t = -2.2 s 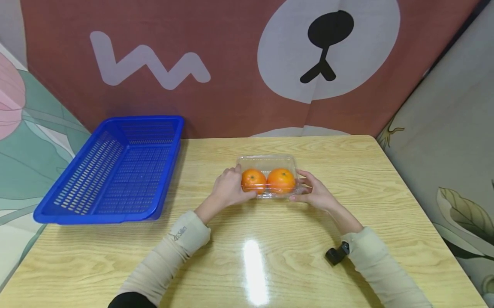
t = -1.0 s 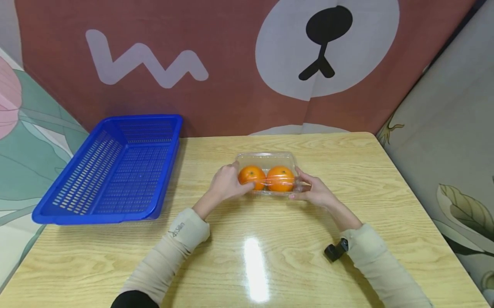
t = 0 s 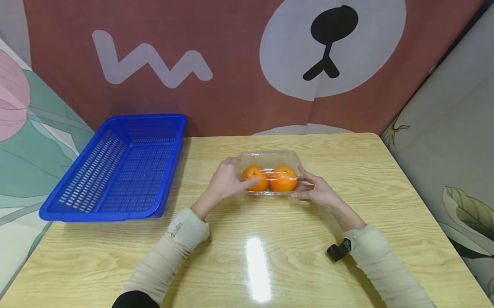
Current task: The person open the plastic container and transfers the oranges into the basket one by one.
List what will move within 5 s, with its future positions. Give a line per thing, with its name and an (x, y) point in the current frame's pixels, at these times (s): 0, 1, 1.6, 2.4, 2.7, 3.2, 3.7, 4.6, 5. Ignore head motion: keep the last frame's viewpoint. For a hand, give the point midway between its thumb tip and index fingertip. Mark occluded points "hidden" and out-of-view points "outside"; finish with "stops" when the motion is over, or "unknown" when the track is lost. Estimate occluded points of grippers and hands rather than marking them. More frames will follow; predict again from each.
left hand: (252, 168) (244, 158) (240, 156) (240, 159) (240, 160) (242, 162) (240, 164) (251, 176) (257, 176)

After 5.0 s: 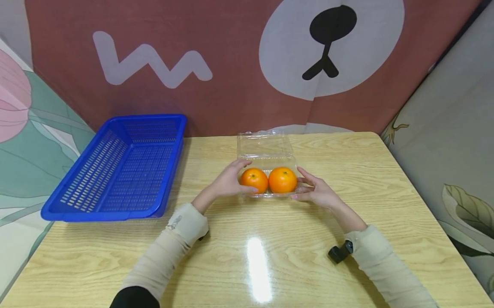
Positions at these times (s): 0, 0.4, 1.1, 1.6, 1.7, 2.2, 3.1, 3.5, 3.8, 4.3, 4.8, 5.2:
orange: (254, 181) (254, 180) (255, 180) (255, 179) (255, 178) (254, 175) (252, 172) (251, 172) (251, 170) (250, 166) (248, 162) (244, 159)
left hand: (256, 175) (260, 177) (260, 178) (260, 176) (261, 176) (260, 172) (258, 169) (257, 168) (256, 167) (256, 162) (254, 157) (251, 154)

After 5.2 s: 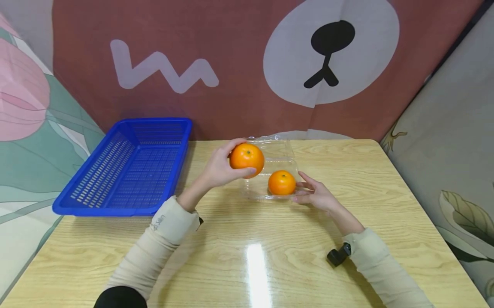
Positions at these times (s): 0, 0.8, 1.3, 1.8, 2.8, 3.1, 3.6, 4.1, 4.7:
orange: (247, 160) (236, 147) (225, 140) (210, 135) (179, 128) (171, 126) (169, 126) (168, 123) (164, 126)
left hand: (254, 156) (242, 142) (230, 134) (215, 128) (183, 120) (174, 118) (172, 118) (169, 115) (165, 118)

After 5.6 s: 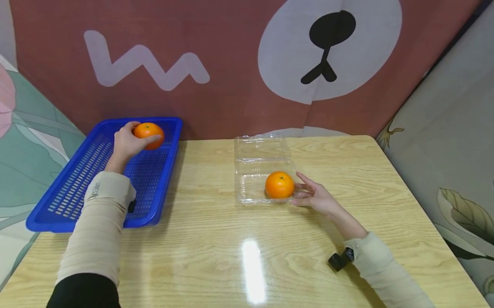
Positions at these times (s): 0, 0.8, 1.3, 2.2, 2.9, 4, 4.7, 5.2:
orange: (148, 136) (148, 144) (151, 150) (154, 154) (152, 156) stops
left hand: (149, 129) (151, 138) (153, 144) (156, 150) (153, 152) (141, 149) (134, 145) (134, 138)

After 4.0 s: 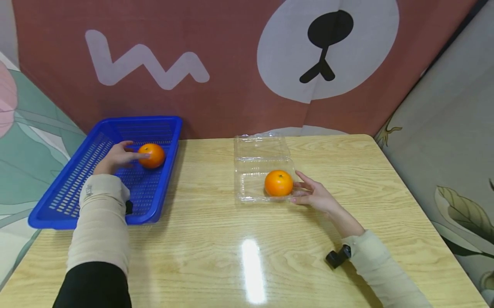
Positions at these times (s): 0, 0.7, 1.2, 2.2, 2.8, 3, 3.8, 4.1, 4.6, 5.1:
left hand: (142, 148) (134, 143) (134, 137) (139, 126) (150, 119) (153, 116) (173, 107) (184, 107) (200, 108) (218, 116)

